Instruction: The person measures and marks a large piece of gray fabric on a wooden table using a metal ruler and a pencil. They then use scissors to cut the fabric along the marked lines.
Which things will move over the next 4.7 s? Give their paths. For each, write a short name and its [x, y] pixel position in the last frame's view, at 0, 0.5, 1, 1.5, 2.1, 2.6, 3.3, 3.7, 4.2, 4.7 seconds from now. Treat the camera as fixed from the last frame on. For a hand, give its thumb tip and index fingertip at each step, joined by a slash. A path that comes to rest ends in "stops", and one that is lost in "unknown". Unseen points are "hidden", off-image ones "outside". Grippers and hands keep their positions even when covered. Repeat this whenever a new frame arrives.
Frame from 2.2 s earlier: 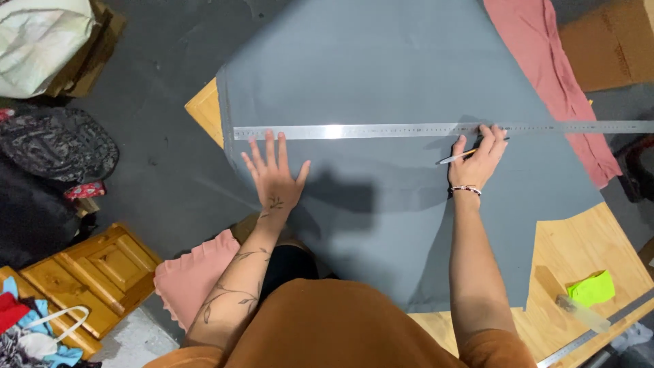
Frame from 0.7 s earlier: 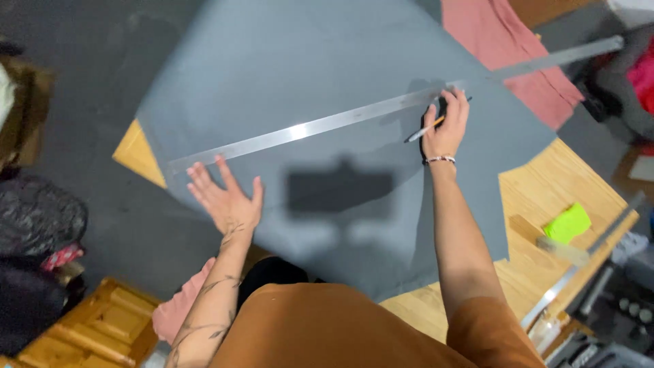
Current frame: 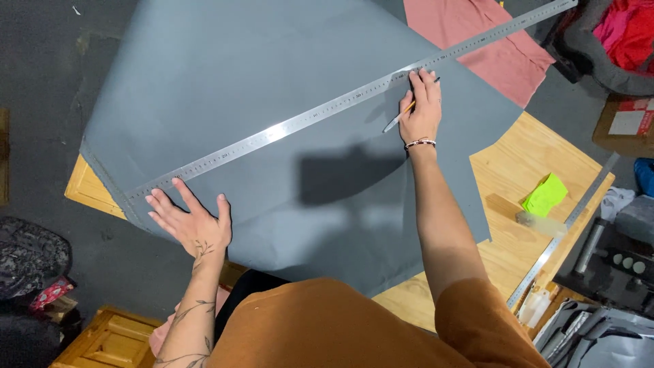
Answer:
long metal ruler: [353, 98] [355, 97] [354, 98] [350, 99] [353, 97] [353, 97] [348, 102] [343, 103] [329, 109] [327, 109]
orange and clear pencil: [405, 111] [405, 112] [408, 110] [464, 59] [469, 32] [465, 32] [375, 66] [256, 111] [161, 166] [149, 165]
left hand: [218, 193]/[175, 178] [222, 195]/[195, 176] [222, 194]/[193, 174] [219, 194]/[191, 173] [220, 194]/[192, 173] [220, 194]/[192, 172] [222, 193]/[193, 175] [222, 194]/[190, 176] [222, 195]/[196, 188] [221, 195]/[159, 191]
right hand: [410, 90]/[411, 73] [410, 90]/[410, 73] [411, 90]/[412, 74] [476, 56]/[472, 45] [435, 43]/[440, 45] [434, 44]/[438, 49] [344, 80]/[354, 82] [234, 135]/[246, 131] [137, 187]/[140, 183] [128, 187]/[122, 178]

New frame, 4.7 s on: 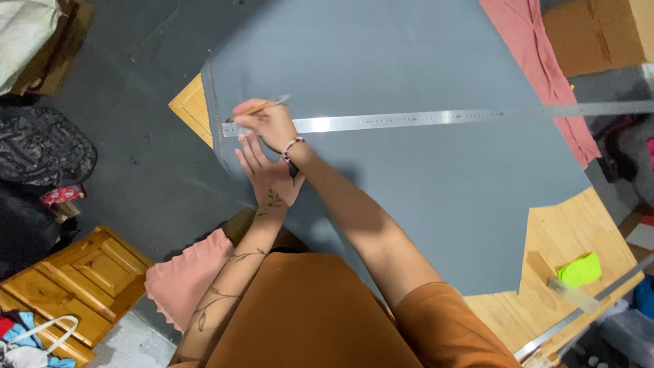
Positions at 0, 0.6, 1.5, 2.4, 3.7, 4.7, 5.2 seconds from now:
long metal ruler: [445, 118] [485, 149] [495, 209] [518, 272] [585, 345] [519, 348] [519, 348]
orange and clear pencil: [260, 107] [461, 215] [446, 316] [422, 322] [482, 366] [489, 359] [489, 359]
metal scissors: hidden outside outside outside outside outside [424, 330]
large gray fabric: [383, 102] [383, 102] [383, 102] [383, 102] [383, 102] [383, 102] [390, 130]
left hand: [309, 159]/[260, 134] [327, 201]/[313, 178] [349, 280]/[346, 261] [392, 348]/[392, 332] [385, 303]/[390, 269] [281, 221]/[257, 208] [264, 211]/[248, 202]
right hand: [234, 119]/[233, 110] [444, 202]/[442, 200] [431, 314]/[430, 308] [414, 322]/[421, 309] [467, 364]/[480, 366] outside [404, 312]/[401, 325]

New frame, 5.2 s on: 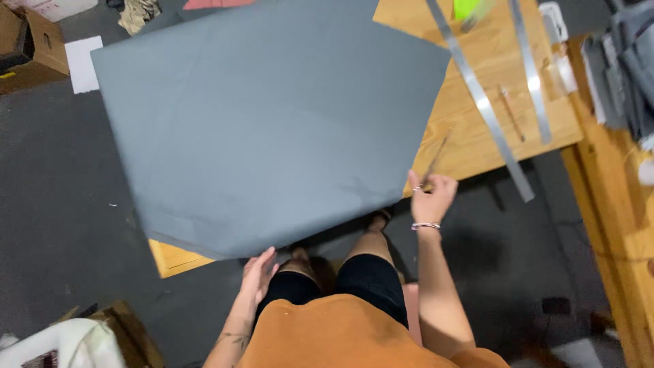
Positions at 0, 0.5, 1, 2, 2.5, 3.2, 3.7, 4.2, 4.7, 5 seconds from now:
metal scissors: [432, 165] [361, 205] [300, 271] [265, 315] [272, 295] [271, 297] [269, 298] [273, 291] [273, 289] [274, 283]
large gray fabric: [268, 121] [259, 127] [258, 143] [238, 160] [242, 153] [242, 153] [246, 151] stops
left hand: [272, 250]/[260, 259] [284, 257]/[282, 265] [286, 262]/[282, 263] [268, 264]/[269, 267] [275, 266]/[268, 274] stops
right hand: [411, 175]/[423, 183] [349, 219]/[356, 216] [284, 293]/[294, 291] [254, 324]/[257, 337] [255, 304]/[260, 316] [254, 304]/[259, 318] [253, 304]/[258, 321] [257, 296]/[261, 312] [258, 295]/[262, 312] [260, 290]/[263, 307]

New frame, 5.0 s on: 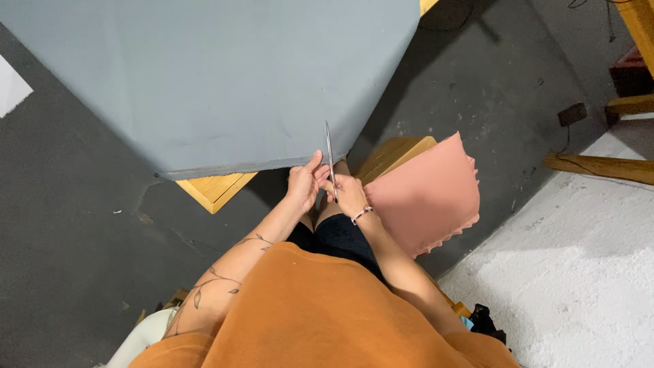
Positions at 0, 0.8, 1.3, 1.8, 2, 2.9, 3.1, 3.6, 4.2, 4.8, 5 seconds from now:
metal scissors: [331, 162] [330, 145] [328, 136] [327, 131] [326, 133] [324, 126] [324, 119] [324, 115] [323, 103] [321, 93] [320, 80]
large gray fabric: [223, 56] [220, 51] [219, 51] [219, 54] [222, 39] stops
left hand: [319, 151]/[313, 166] [322, 152]/[322, 167] [321, 154]/[321, 169] [317, 159]/[320, 171] [316, 168]/[316, 179] [281, 75]/[276, 47] [287, 76]/[280, 48] [285, 74]/[280, 47] [282, 73]/[279, 47] stops
right hand: [319, 179]/[328, 197] [314, 163]/[324, 181] [313, 154]/[323, 172] [310, 150]/[321, 167] [311, 151]/[324, 169] [310, 144]/[327, 159] [309, 137]/[326, 153] [311, 133]/[328, 149] [309, 124]/[326, 140] [307, 112]/[325, 130] [305, 100]/[323, 121]

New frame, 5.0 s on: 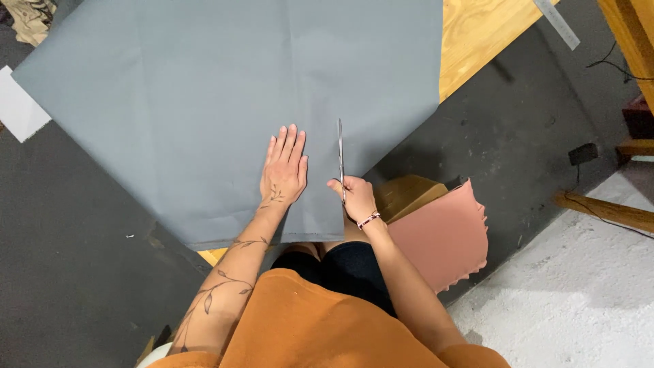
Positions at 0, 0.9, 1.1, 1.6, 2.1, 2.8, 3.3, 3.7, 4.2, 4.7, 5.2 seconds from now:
metal scissors: [341, 160] [341, 148] [340, 138] [341, 131] [341, 126] [340, 111] [340, 104] [338, 94] [338, 81] [338, 67] [338, 60]
right hand: [326, 180]/[343, 198] [325, 168]/[341, 186] [325, 158]/[340, 178] [326, 150]/[341, 170] [325, 146]/[341, 165] [325, 131]/[340, 151] [323, 126]/[340, 146] [321, 116]/[339, 136] [322, 102]/[339, 123] [322, 89]/[337, 112] [322, 82]/[338, 104]

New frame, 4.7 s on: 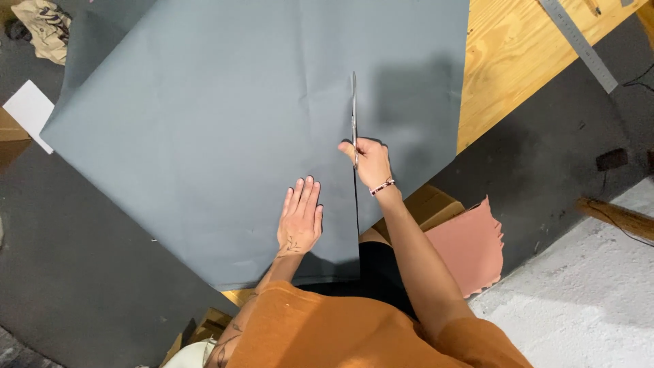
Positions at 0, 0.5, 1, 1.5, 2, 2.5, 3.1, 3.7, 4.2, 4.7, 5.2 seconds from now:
metal scissors: [355, 120] [355, 112] [353, 108] [354, 96] [353, 82] [354, 66] [353, 56] [353, 56] [353, 38] [354, 37] [353, 22]
left hand: [319, 206]/[317, 184] [319, 205]/[318, 182] [319, 204]/[317, 181] [319, 204]/[317, 180] [319, 204]/[318, 180] [320, 204]/[318, 180] [320, 206]/[319, 181] [317, 85]/[310, 57] [324, 46]/[319, 18] stops
right hand: [338, 142]/[354, 163] [338, 134]/[355, 155] [336, 130]/[354, 151] [335, 121]/[353, 142] [336, 106]/[354, 129] [338, 89]/[353, 114] [337, 79]/[351, 104] [336, 78]/[352, 102] [335, 59]/[351, 86] [334, 60]/[350, 86] [333, 44]/[350, 71]

